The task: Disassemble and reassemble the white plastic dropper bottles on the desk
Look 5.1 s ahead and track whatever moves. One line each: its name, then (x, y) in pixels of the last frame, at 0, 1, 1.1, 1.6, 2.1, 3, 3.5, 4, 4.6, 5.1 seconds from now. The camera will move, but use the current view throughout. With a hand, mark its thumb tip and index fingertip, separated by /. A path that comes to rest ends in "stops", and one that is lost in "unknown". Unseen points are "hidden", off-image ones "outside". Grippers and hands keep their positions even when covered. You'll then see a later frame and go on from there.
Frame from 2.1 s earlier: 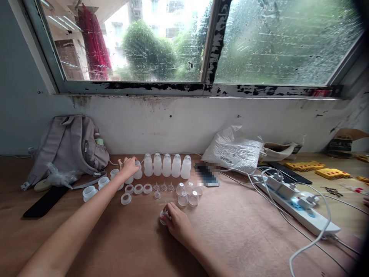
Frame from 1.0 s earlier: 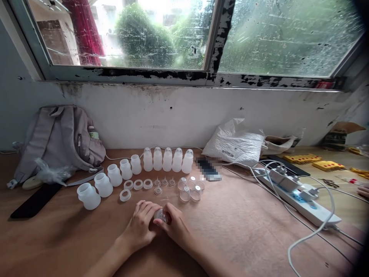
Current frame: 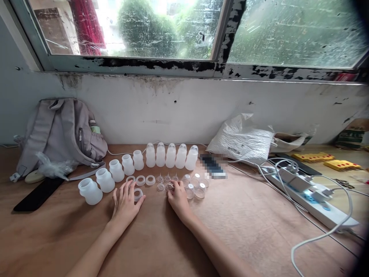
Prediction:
white plastic bottle body: (150, 158) (150, 158) (150, 158) (150, 159) (148, 162) (167, 223) (171, 220) (160, 227) (156, 215) (158, 218)
clear plastic cap: (150, 146) (150, 146) (150, 146) (150, 146) (159, 163) (187, 213) (190, 209) (221, 188) (209, 191) (210, 192)
white screw ring: (150, 150) (150, 150) (150, 150) (150, 150) (158, 167) (182, 215) (185, 211) (176, 218) (168, 199) (172, 204)
clear silicone nipple: hidden hidden hidden hidden hidden hidden hidden (183, 215) (172, 194) (177, 199)
left hand: (142, 195)/(138, 182) (141, 193)/(138, 179) (141, 192)/(138, 178) (144, 194)/(136, 176) (148, 198)/(142, 180) (169, 237)/(171, 215) (173, 233)/(174, 214) (168, 233)/(168, 227) (161, 214)/(160, 217) (166, 222)/(165, 217)
right hand: (170, 189)/(168, 182) (174, 190)/(170, 184) (174, 189)/(170, 183) (153, 156)/(150, 147) (148, 162)/(148, 156) (188, 201)/(197, 215) (192, 196)/(200, 210) (224, 179)/(219, 188) (208, 180)/(211, 185) (182, 201)/(179, 196)

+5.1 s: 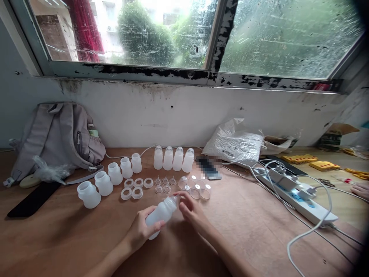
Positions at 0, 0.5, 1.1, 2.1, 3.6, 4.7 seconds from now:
white plastic bottle body: (157, 219) (160, 232) (155, 232) (155, 230) (153, 205) (146, 161)
white screw ring: (170, 205) (174, 212) (173, 211) (174, 211) (177, 205) (173, 209)
clear silicone nipple: (175, 200) (180, 208) (178, 207) (179, 207) (182, 204) (176, 205)
left hand: (165, 222)/(164, 217) (166, 227)/(168, 232) (154, 212)/(168, 234) (156, 212)/(169, 231) (160, 215)/(152, 191) (150, 156)/(148, 151)
right hand: (180, 201)/(176, 197) (174, 209)/(177, 214) (176, 218)/(171, 204) (182, 203)/(183, 200) (182, 198)/(180, 198) (175, 210)/(174, 206)

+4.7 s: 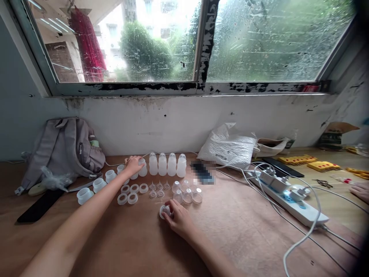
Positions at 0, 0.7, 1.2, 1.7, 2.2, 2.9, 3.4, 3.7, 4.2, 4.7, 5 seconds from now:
white screw ring: (164, 212) (158, 215) (146, 203) (142, 199) stops
clear silicone nipple: (166, 209) (162, 213) (161, 200) (171, 189) (169, 192) stops
left hand: (144, 163)/(143, 158) (159, 221)/(161, 207) (146, 207)/(147, 196) (141, 203)/(143, 196) (140, 201)/(139, 189) unknown
right hand: (165, 213)/(165, 209) (166, 215)/(160, 211) (164, 203)/(156, 198) (170, 188)/(168, 185) (168, 192)/(169, 190) (168, 190)/(169, 188) (170, 189)/(169, 190) (170, 190)/(168, 191) (171, 190)/(169, 191) (170, 191)/(169, 191) (153, 176)/(154, 167)

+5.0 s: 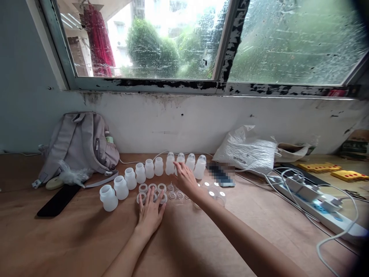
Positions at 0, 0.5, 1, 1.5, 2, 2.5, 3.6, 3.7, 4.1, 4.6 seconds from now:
white plastic bottle body: (170, 166) (167, 168) (176, 223) (189, 248) (160, 239) (164, 236) (182, 253) (177, 252) (173, 239) (177, 244)
clear plastic cap: (171, 155) (179, 180) (193, 219) (210, 242) (204, 213) (201, 209) stops
white screw ring: (171, 158) (177, 182) (188, 220) (206, 241) (180, 225) (182, 218) (197, 228) (194, 225) (187, 214) (192, 219)
clear silicone nipple: hidden hidden hidden hidden (186, 222) (187, 214) (202, 224) (200, 222) (192, 208) (197, 213)
left hand: (163, 203)/(164, 190) (162, 199)/(161, 186) (178, 228)/(179, 208) (200, 269)/(200, 250) (166, 237)/(182, 242) (172, 234)/(182, 229) (186, 260)/(200, 253) (181, 249)/(200, 254) (174, 228)/(191, 234) (182, 232)/(196, 240)
right hand: (174, 176)/(175, 167) (168, 169)/(166, 162) (191, 220)/(188, 211) (212, 233)/(212, 237) (202, 208)/(204, 206) (198, 204)/(203, 201) (193, 224)/(196, 225) (194, 227)/(193, 222) (198, 207)/(195, 206) (200, 205)/(200, 210)

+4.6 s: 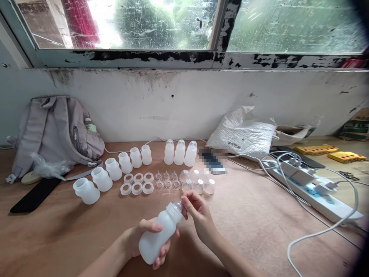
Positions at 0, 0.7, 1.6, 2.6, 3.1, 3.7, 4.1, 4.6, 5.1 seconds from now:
white plastic bottle body: (157, 238) (156, 205) (159, 166) (157, 155) stops
white screw ring: (174, 212) (173, 205) (168, 212) (155, 202) (151, 197) (148, 205) (137, 214) (122, 206) (121, 205)
clear silicone nipple: (180, 205) (176, 204) (168, 207) (157, 198) (153, 193) (150, 202) (143, 212) (161, 192) (159, 191)
left hand: (161, 227)/(178, 234) (154, 198)/(165, 198) (165, 206)/(152, 182) (163, 205)/(157, 196) (158, 199)/(153, 191) (153, 207)/(152, 200) (143, 220)/(143, 208) (125, 209)/(124, 200) (123, 208)/(121, 196)
right hand: (184, 197)/(184, 202) (176, 206)/(175, 207) (163, 165)/(164, 165) (159, 150)/(158, 150) (156, 151)/(155, 150) (153, 199)/(154, 204) (148, 213)/(142, 213) (164, 195)/(161, 191) (162, 194)/(161, 191)

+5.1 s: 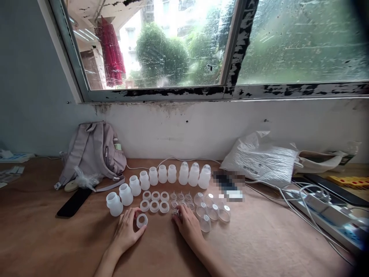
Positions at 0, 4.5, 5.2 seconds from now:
white plastic bottle body: (183, 176) (185, 263) (171, 267)
white screw ring with clear nipple: (184, 168) (207, 253) (190, 246)
left hand: (143, 224)/(142, 213) (180, 244)/(182, 264) (164, 248)/(167, 270)
right hand: (177, 215)/(176, 212) (197, 236)/(207, 249) (211, 238)/(206, 235)

